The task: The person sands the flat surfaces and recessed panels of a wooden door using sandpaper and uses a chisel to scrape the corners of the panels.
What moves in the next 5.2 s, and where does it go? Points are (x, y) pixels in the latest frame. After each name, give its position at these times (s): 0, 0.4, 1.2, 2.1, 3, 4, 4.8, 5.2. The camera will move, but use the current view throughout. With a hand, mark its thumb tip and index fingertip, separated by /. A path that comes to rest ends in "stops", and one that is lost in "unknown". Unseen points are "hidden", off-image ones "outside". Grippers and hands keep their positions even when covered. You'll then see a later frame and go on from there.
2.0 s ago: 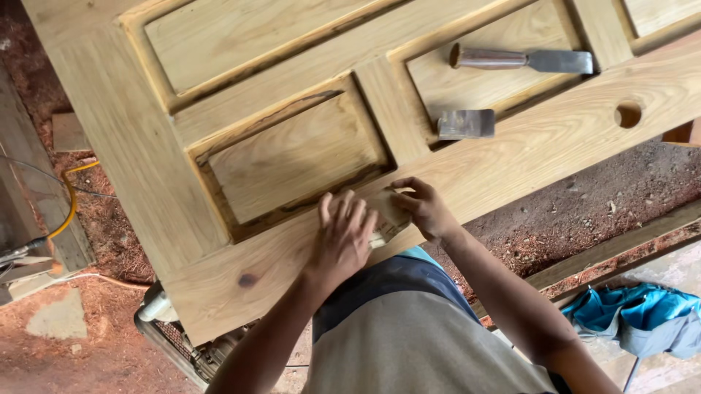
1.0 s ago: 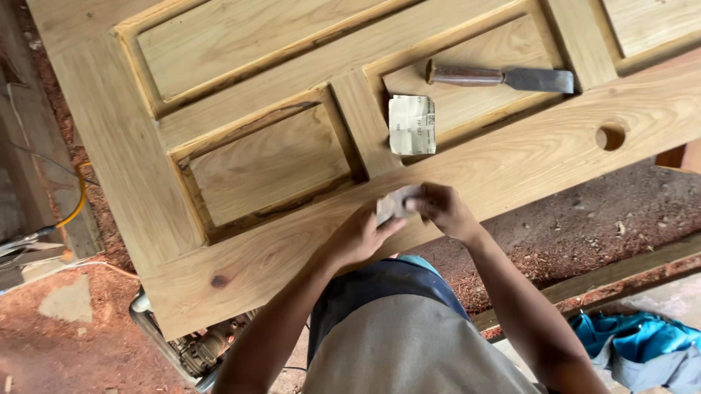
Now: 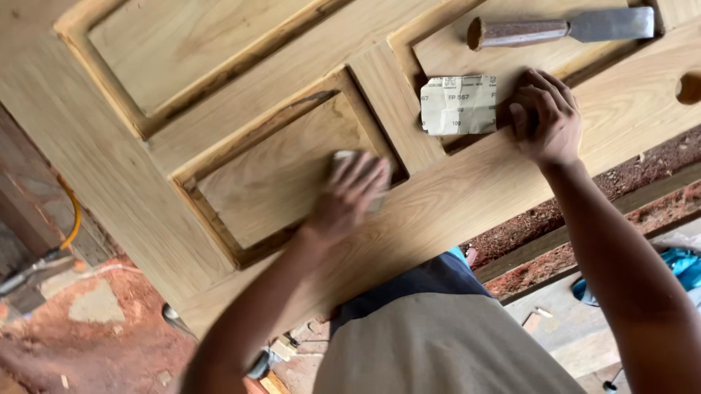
small folded sandpaper pad: (357, 177) (363, 180) (313, 208) (368, 174) (301, 210) (348, 173) (353, 152) (359, 153)
left hand: (367, 188)/(387, 167) (366, 195)/(382, 175) (315, 217)/(336, 204) (384, 187)/(392, 165) (312, 217)/(324, 209) (376, 184)/(381, 168) (364, 164)/(380, 146) (371, 165)/(385, 144)

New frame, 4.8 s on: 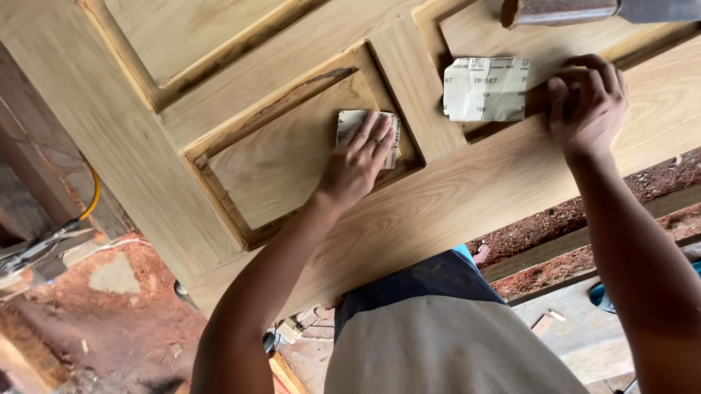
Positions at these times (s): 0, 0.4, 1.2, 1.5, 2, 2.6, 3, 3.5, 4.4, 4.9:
small folded sandpaper pad: (367, 136) (373, 137) (365, 157) (380, 160) (310, 194) (361, 162) (265, 230) (333, 180) (329, 178) (287, 180)
left hand: (378, 149)/(395, 130) (385, 150)/(401, 128) (375, 176)/(394, 156) (394, 177)/(406, 155) (323, 207)/(332, 194) (383, 172)/(387, 153) (262, 239)/(263, 226) (171, 207)/(169, 208) (157, 184)/(123, 189) (155, 183)/(123, 188)
right hand: (558, 75)/(564, 75) (558, 77)/(564, 75) (558, 77)/(562, 78) (556, 76)/(560, 74) (557, 75)/(562, 75) (561, 73)/(562, 76) (453, 150)/(445, 148) (343, 186)/(318, 178) (354, 178)/(310, 198) (287, 202)/(277, 202)

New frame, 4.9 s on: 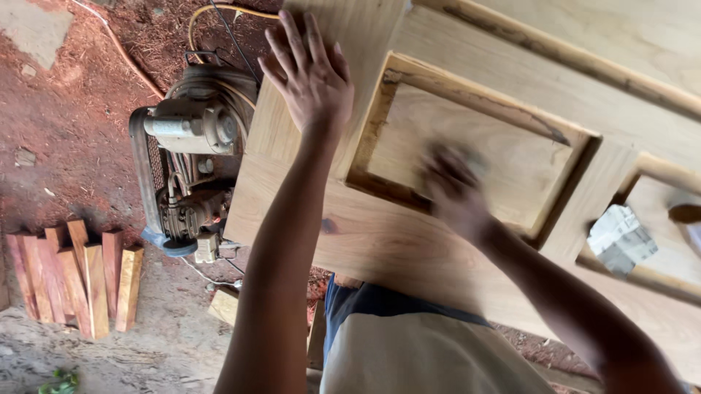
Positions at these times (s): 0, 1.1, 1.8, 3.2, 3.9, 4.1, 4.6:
small folded sandpaper pad: (457, 170) (504, 173) (422, 133) (491, 176) (471, 167) (425, 147) (420, 143)
right hand: (432, 183)/(423, 174) (498, 190)/(471, 175) (401, 152)/(388, 139) (471, 194)/(458, 176) (441, 187)/(435, 171) (393, 166)/(387, 150) (392, 164)/(385, 147)

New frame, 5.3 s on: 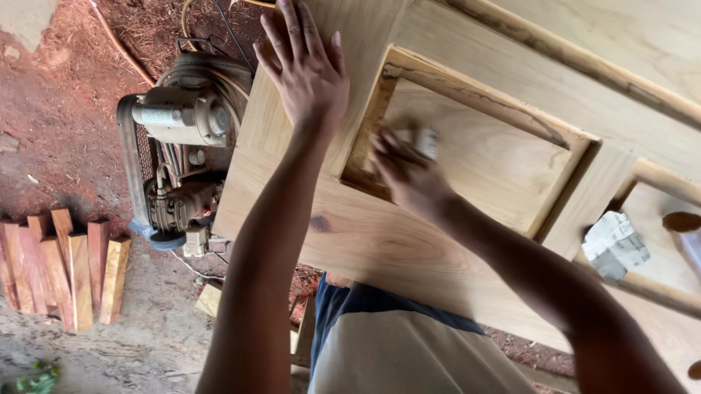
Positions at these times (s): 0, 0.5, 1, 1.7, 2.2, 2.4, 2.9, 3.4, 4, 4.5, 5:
small folded sandpaper pad: (407, 148) (428, 165) (476, 199) (423, 154) (479, 176) (436, 157) (396, 147) (439, 281) (473, 167) (547, 154) (501, 133)
left hand: (337, 34)/(298, 2) (334, 35)/(299, 3) (339, 35)/(297, 6) (336, 36)/(302, 5) (333, 35)/(296, 4) (339, 33)/(298, 1) (341, 34)/(303, 0) (418, 243)/(430, 220) (472, 176)/(496, 170) (533, 187)/(571, 185) (495, 160)/(524, 155)
right hand: (380, 166)/(371, 151) (396, 188)/(389, 172) (469, 217)/(443, 207) (396, 179)/(385, 161) (447, 200)/(441, 182) (401, 173)/(396, 161) (369, 161)/(357, 151) (457, 275)/(461, 267) (563, 244)/(609, 229) (590, 248)/(623, 241) (595, 247)/(624, 244)

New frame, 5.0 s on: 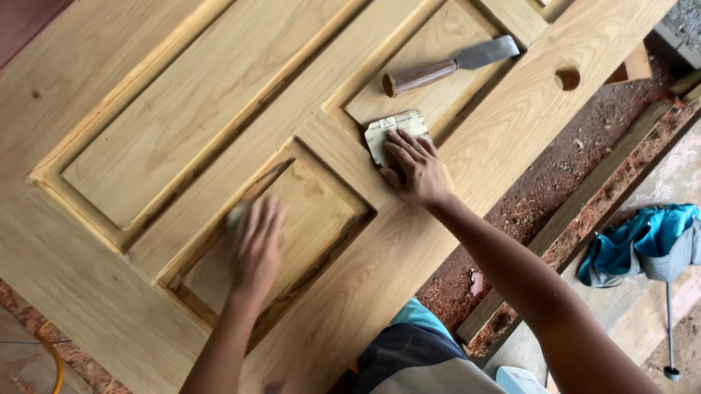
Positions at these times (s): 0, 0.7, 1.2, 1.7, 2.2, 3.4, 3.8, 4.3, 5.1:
small folded sandpaper pad: (252, 221) (287, 183) (266, 201) (241, 251) (261, 215) (269, 190) (282, 180) (272, 195) (267, 246)
left hand: (278, 225)/(280, 204) (314, 185)/(314, 167) (295, 206)/(295, 189) (265, 257)/(264, 239) (294, 220)/(288, 199) (297, 191)/(296, 179) (311, 178)/(309, 165) (301, 202)/(303, 185) (292, 259)/(295, 240)

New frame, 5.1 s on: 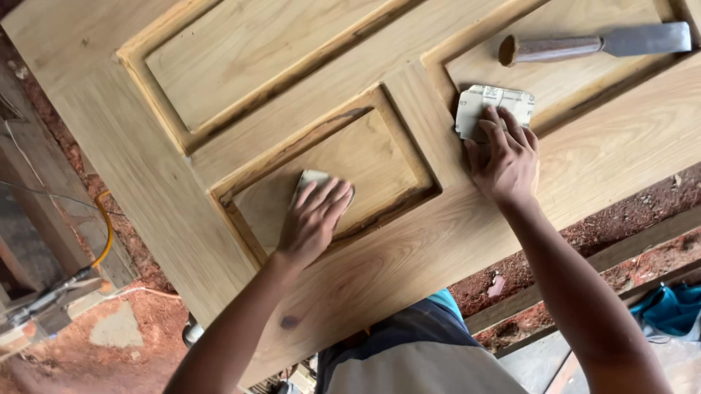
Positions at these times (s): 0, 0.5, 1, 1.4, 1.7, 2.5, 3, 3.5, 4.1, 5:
small folded sandpaper pad: (321, 190) (348, 164) (360, 159) (358, 164) (375, 150) (357, 152) (328, 200) (372, 179) (326, 221) (325, 209)
left hand: (341, 211)/(350, 193) (378, 179)/(386, 163) (390, 179)/(397, 161) (383, 188)/(391, 171) (398, 168)/(407, 149) (382, 168)/(394, 150) (354, 209)/(366, 193) (400, 193)/(409, 178) (343, 235)/(354, 223) (358, 214)/(364, 201)

